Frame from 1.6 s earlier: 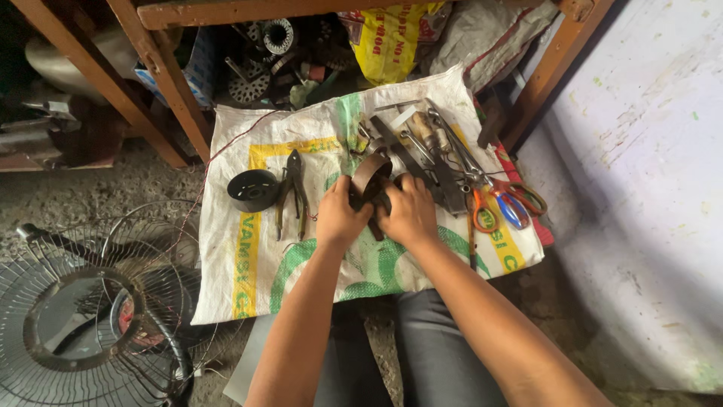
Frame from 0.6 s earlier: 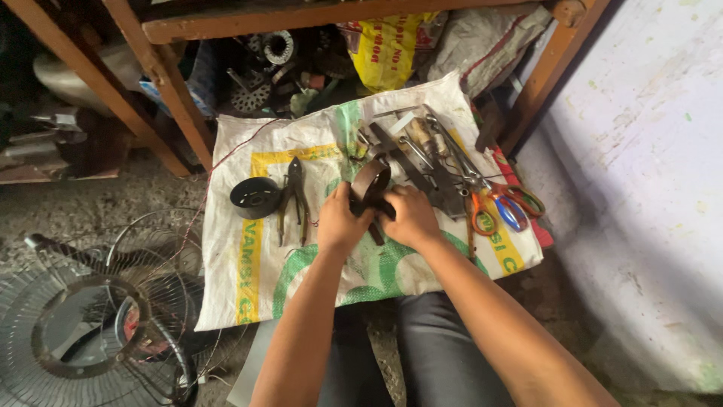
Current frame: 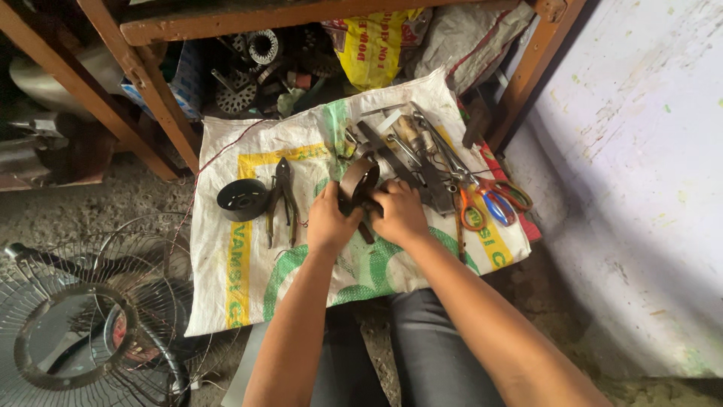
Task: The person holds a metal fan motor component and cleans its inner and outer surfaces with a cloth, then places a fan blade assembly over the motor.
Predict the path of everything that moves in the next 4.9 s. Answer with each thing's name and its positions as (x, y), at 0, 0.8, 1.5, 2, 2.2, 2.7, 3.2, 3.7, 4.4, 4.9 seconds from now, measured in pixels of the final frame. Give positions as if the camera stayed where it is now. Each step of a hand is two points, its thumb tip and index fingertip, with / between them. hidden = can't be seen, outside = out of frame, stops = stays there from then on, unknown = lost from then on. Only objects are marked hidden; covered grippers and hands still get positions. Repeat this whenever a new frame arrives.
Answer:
left hand: (359, 210)/(341, 199) (360, 212)/(342, 200) (358, 212)/(339, 201) (359, 211)/(340, 200) (357, 211)/(340, 200) (357, 209)/(342, 196) (358, 194)/(342, 172) stops
right hand: (373, 212)/(369, 194) (371, 218)/(366, 201) (379, 208)/(376, 194) (381, 210)/(375, 194) (377, 212)/(378, 198) (372, 214)/(371, 192) (369, 214)/(366, 196) (372, 212)/(364, 198) (373, 215)/(371, 190) (368, 210)/(375, 180)

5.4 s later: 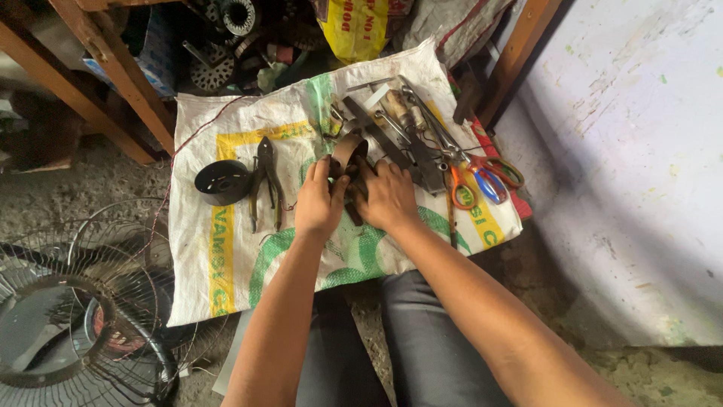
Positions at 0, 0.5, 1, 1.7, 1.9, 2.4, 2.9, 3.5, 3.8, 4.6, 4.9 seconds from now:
left hand: (345, 177)/(330, 156) (359, 188)/(331, 149) (349, 175)/(322, 136) (348, 179)/(323, 135) (348, 178)/(325, 135) (350, 180)/(326, 137) stops
right hand: (357, 195)/(360, 162) (360, 197)/(359, 178) (356, 197)/(357, 185) (356, 195)/(357, 178) (356, 195)/(358, 178) (357, 196)/(358, 182) (355, 195)/(362, 165) (354, 195)/(358, 182) (354, 194)/(356, 169) (359, 196)/(358, 172) (359, 198)/(361, 164)

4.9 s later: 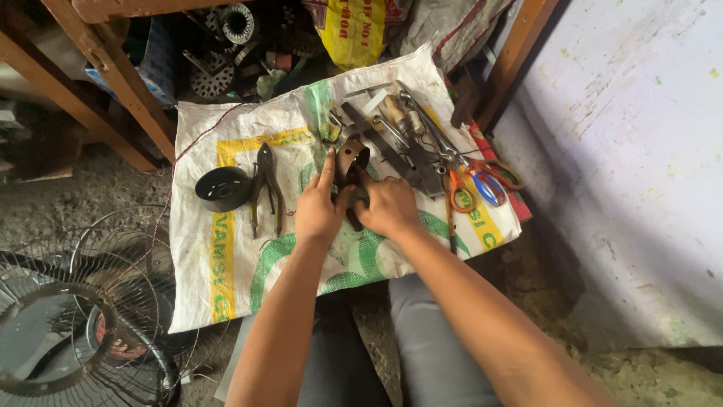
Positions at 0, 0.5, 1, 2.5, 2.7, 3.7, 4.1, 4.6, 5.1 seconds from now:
round rusty metal motor housing: (351, 164) (351, 165) (351, 167) (350, 179) stops
small dark cleaning cloth: (360, 196) (362, 198) (365, 201) (400, 176) (380, 182) (369, 188) (366, 190) (371, 190) (371, 186)
left hand: (352, 189)/(329, 147) (350, 190)/(328, 148) (349, 190)/(327, 150) (332, 201)/(335, 175) (346, 207)/(343, 176) (355, 202)/(337, 160) (354, 202)/(339, 163) stops
right hand: (358, 203)/(359, 170) (356, 202)/(353, 182) (361, 205)/(359, 185) (393, 173)/(393, 167) (376, 181)/(376, 173) (358, 188)/(365, 175) (356, 188)/(361, 177) (358, 185)/(363, 177) (360, 182)/(365, 172)

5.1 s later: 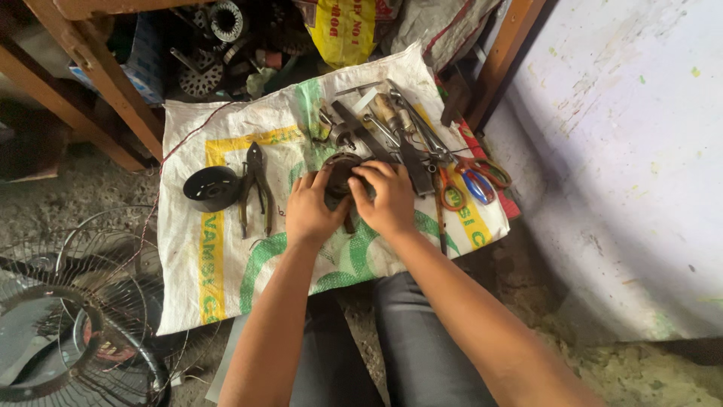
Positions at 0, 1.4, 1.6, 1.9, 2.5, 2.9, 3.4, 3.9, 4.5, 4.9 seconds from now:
right hand: (351, 180)/(357, 170) (352, 190)/(345, 182) (347, 187)/(348, 177) (355, 170)/(361, 160) (353, 175)/(358, 167) (345, 188)/(349, 179) (355, 174)/(359, 164) (350, 184)/(353, 171) stops

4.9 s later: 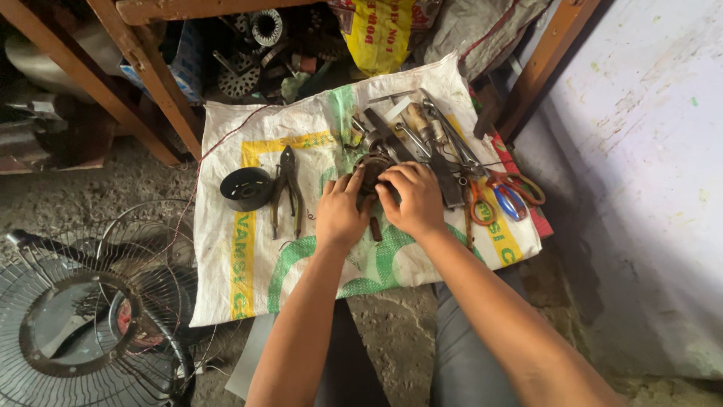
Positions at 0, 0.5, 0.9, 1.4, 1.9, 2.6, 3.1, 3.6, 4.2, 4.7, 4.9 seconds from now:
round rusty metal motor housing: (376, 176) (375, 176) (374, 178) (408, 192) (401, 191) (376, 168) (375, 172) (379, 173) (375, 171) (381, 173) (400, 153)
small dark cleaning cloth: (390, 190) (388, 198) (395, 192) hidden hidden hidden hidden hidden (391, 190) (397, 189) (417, 178)
four-blade metal fan propeller: hidden hidden hidden hidden hidden (131, 251) (87, 242) (141, 60) (313, 158) (310, 164) (310, 157)
round wire fan guard with open center ring: (81, 322) (81, 322) (81, 322) (47, 335) (43, 313) hidden hidden hidden hidden hidden hidden
thin metal fan guard rim: hidden hidden (135, 245) (148, 259) (140, 263) (131, 248) (136, 227) (146, 182) (156, 183) stops
left hand: (370, 199)/(360, 164) (368, 208)/(361, 165) (248, 173)/(246, 160) (174, 254)/(154, 248) (194, 263)/(184, 239) (167, 236)/(163, 232) (97, 163)/(91, 157) (29, 103)/(26, 102) (277, 188)/(271, 193) (260, 199)/(263, 196) (271, 199)/(272, 195)
right hand: (380, 186)/(383, 179) (377, 197)/(380, 188) (384, 190)/(389, 179) (424, 213)/(427, 200) (419, 210)/(422, 200) (387, 177)/(391, 173) (388, 180)/(391, 176) (389, 181)/(393, 178) (386, 196)/(385, 179) (382, 193)/(396, 180) (391, 175)/(415, 168)

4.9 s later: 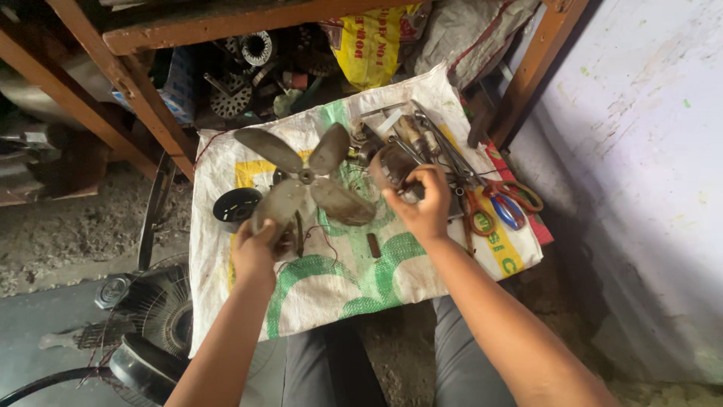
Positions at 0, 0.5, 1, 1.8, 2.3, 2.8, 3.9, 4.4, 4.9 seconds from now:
small dark cleaning cloth: (412, 192) (399, 197) (386, 206) (384, 202) (375, 212) (376, 212) (374, 198) hidden hidden
four-blade metal fan propeller: (306, 176) (334, 195) (332, 189) (335, 189) stops
left hand: (270, 220)/(271, 215) (335, 243)/(309, 259) (343, 209)/(319, 183) (345, 207)/(320, 183) (345, 207)/(321, 183) (346, 207)/(323, 185) (348, 210)/(336, 183) stops
right hand: (386, 191)/(410, 182) (387, 192)/(390, 184) (380, 202)/(381, 198) (379, 203)/(385, 187) (373, 215)/(370, 208) (371, 218)/(372, 202) (378, 203)/(379, 201) (383, 203)/(384, 201) (388, 209)/(388, 204)

